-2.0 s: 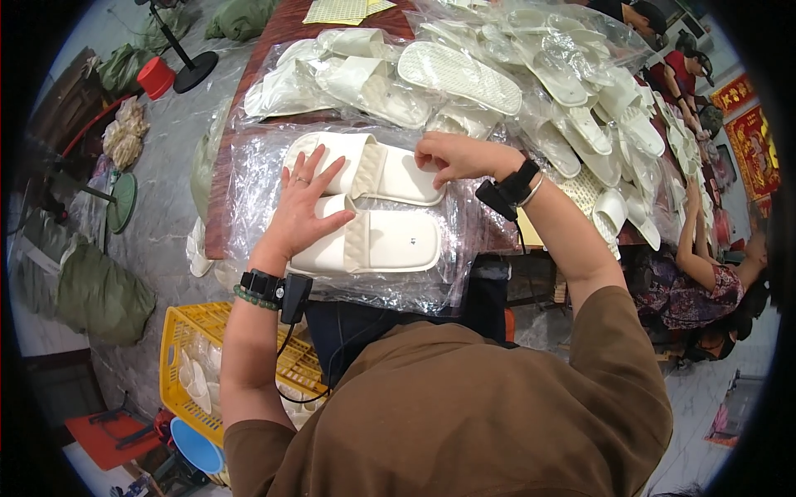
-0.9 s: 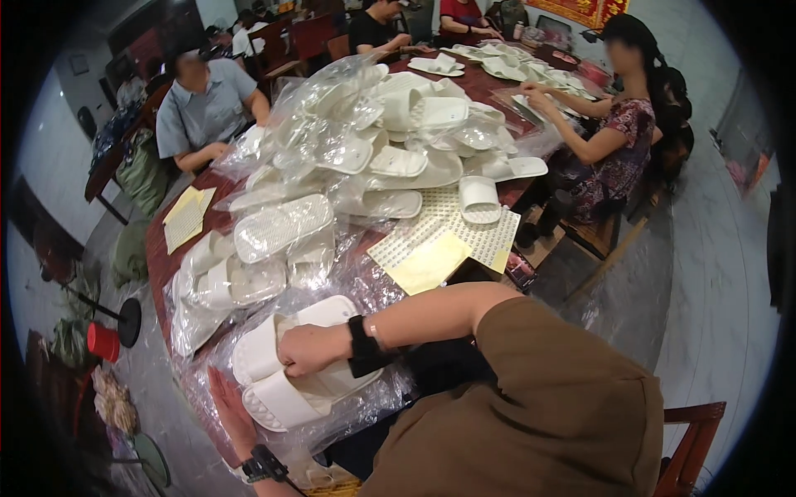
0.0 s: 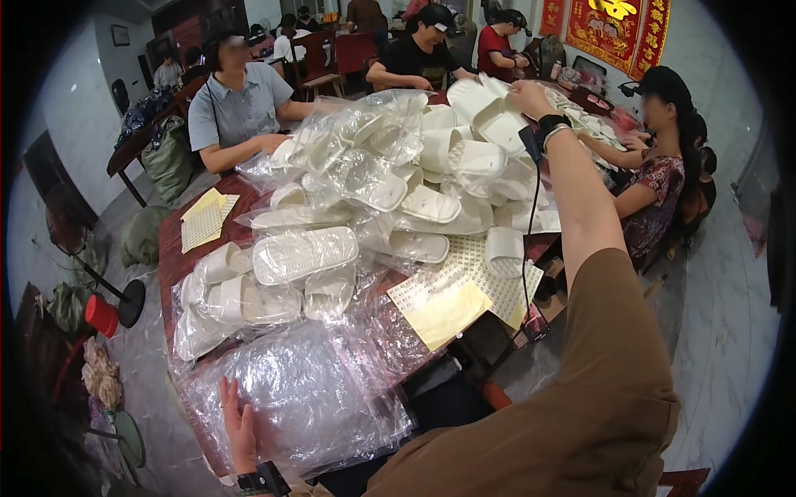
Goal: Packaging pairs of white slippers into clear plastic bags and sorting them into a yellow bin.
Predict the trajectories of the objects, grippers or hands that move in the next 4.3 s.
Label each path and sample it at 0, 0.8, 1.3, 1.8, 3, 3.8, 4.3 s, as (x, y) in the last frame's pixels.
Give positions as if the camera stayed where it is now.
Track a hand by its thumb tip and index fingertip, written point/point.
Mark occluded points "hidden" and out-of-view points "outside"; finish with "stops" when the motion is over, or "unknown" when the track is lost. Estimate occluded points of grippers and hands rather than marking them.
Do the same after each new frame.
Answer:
white slipper: (463, 154) (462, 133) (478, 90) hidden hidden hidden hidden
pair of white slippers: hidden hidden hidden hidden (255, 217) (294, 401) (300, 397)
clear plastic bag: hidden hidden hidden hidden (253, 222) (307, 401) (317, 391)
right hand: (507, 92)/(509, 89) (483, 136)/(494, 123) (513, 86)/(514, 91) (484, 142)/(493, 119) (172, 83)/(140, 86) (410, 380)/(386, 395) (385, 374)/(395, 371)

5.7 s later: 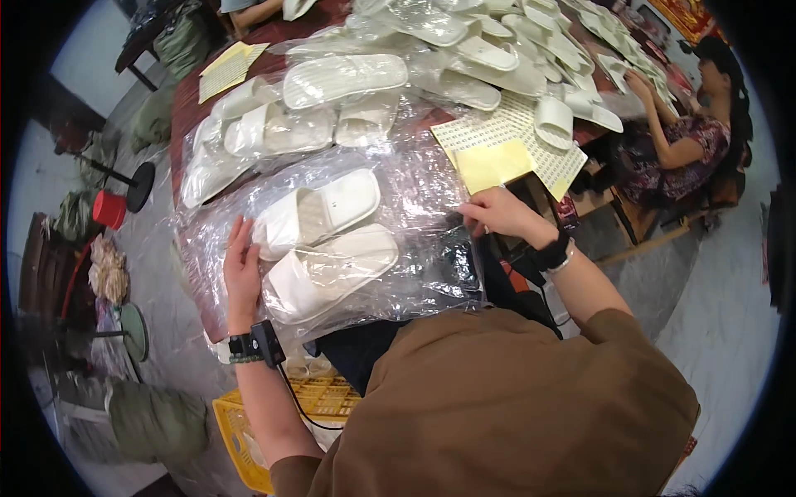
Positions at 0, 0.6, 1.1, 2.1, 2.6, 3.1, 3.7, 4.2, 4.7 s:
pair of white slippers: (323, 242) (323, 242) (308, 246) (299, 235) (331, 225) (285, 259) (300, 255) (432, 214) (311, 337)
clear plastic bag: (348, 236) (340, 243) (313, 248) (287, 246) (322, 234) (278, 262) (283, 262) (307, 253) (321, 256)
left hand: (255, 248)/(250, 222) (252, 249)/(248, 224) (236, 238)/(236, 219) (217, 272)/(206, 254) (251, 261)/(240, 225) (247, 288)/(227, 266) (257, 252)/(231, 224) (300, 266)/(248, 219) (272, 269)/(235, 234)
right hand: (459, 213)/(467, 222) (426, 212)/(392, 230) (353, 264)/(311, 229) (303, 240)/(290, 230) (337, 231)/(321, 223) (299, 263)/(289, 251) (297, 267)/(298, 255) (446, 212)/(413, 210) (344, 336)/(301, 330)

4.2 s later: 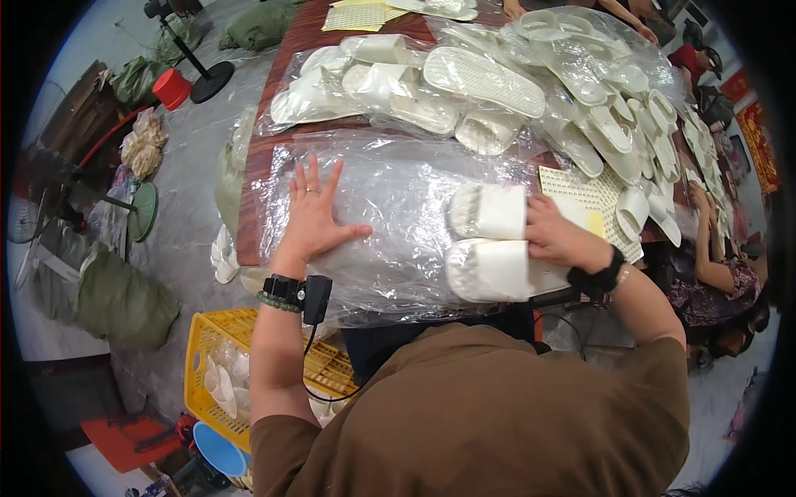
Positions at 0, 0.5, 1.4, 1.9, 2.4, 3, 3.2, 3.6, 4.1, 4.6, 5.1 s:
pair of white slippers: (512, 244) (403, 318) (386, 210) (397, 211) (399, 211) (398, 210) (396, 209) (397, 209) (398, 208) (401, 209) hidden
left hand: (367, 231)/(338, 161) (329, 218)/(312, 169) (298, 167)/(308, 148) (382, 220)/(366, 166) (381, 222)/(370, 168) stops
right hand: (525, 248)/(499, 232) (431, 326)/(390, 304) (388, 215)/(385, 195) (434, 179)/(423, 162) (422, 177)/(415, 169) (420, 181)/(415, 176) stops

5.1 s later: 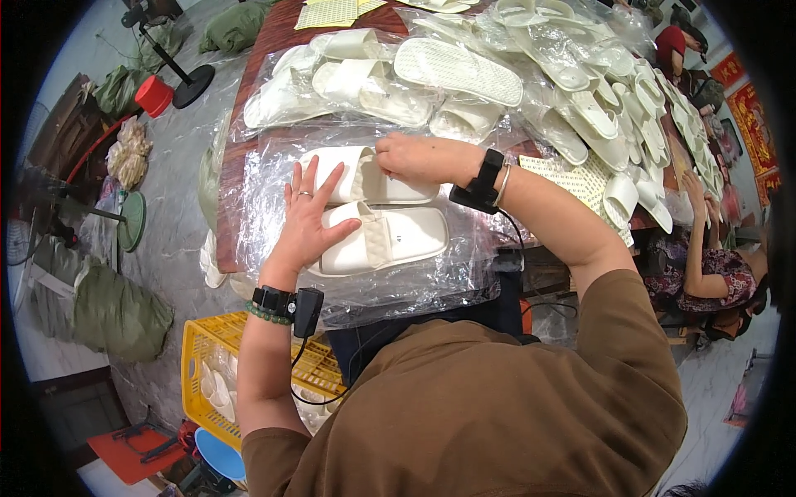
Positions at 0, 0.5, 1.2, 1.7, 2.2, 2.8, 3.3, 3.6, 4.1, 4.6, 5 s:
pair of white slippers: hidden hidden hidden hidden hidden hidden (358, 201) (416, 194) (656, 126) (662, 88) hidden
right hand: (392, 174)/(392, 172) (391, 178)/(386, 177) (402, 179)/(396, 172) (402, 179)/(403, 172) (431, 186)/(430, 182) (400, 175)/(394, 160) (356, 208)/(354, 202) (419, 201)/(414, 191) (674, 120)/(671, 114) (681, 102)/(679, 100) (621, 83)/(617, 68)

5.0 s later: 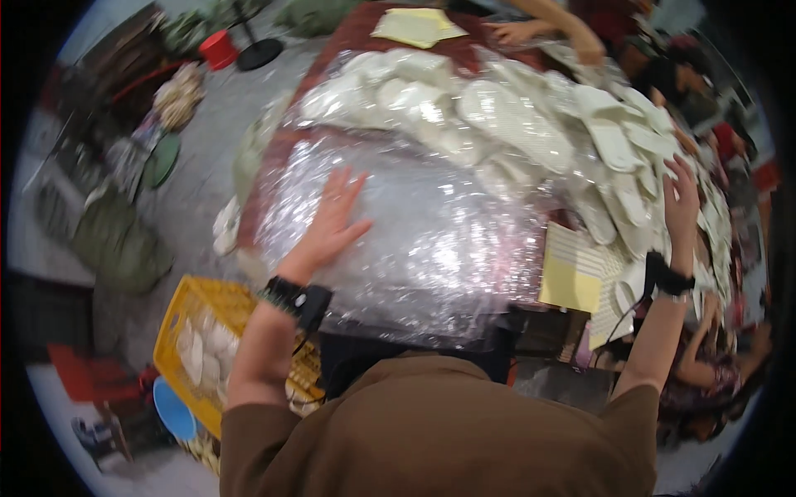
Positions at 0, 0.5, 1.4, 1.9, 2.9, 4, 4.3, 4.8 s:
bundle of bagged white slippers: hidden (203, 374) (203, 374) (203, 374) (223, 364) (206, 343) (200, 352) (200, 390)
left hand: (366, 223)/(362, 175) (396, 211)/(384, 163) (392, 245)/(399, 213) (226, 354)/(216, 347) (277, 353)/(258, 344) (238, 340)/(239, 336) (225, 360)/(222, 360) (166, 399)/(166, 399)
right hand: (667, 177)/(667, 161) (443, 242)/(413, 205) (439, 279)/(418, 219) (431, 283)/(413, 212) (443, 275)/(426, 202) (437, 288)/(419, 215) (435, 285)/(417, 214) (430, 283)/(423, 213)

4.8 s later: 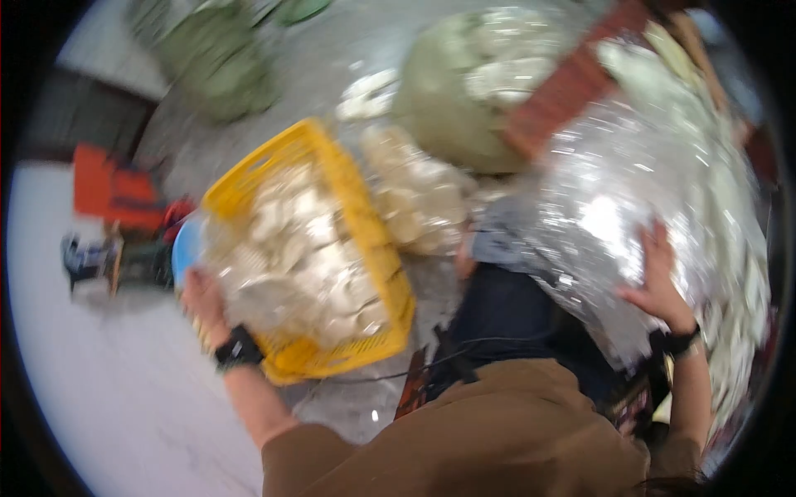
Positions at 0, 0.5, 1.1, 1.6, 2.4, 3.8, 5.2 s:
bundle of bagged white slippers: (255, 280) (233, 99) (737, 132) (719, 198) (741, 226) stops
bagged pair of white slippers: hidden hidden hidden hidden (714, 181) (712, 185) (614, 234)
right hand: (617, 294)/(642, 229) (588, 284)/(614, 216) (582, 280)/(606, 211) unknown

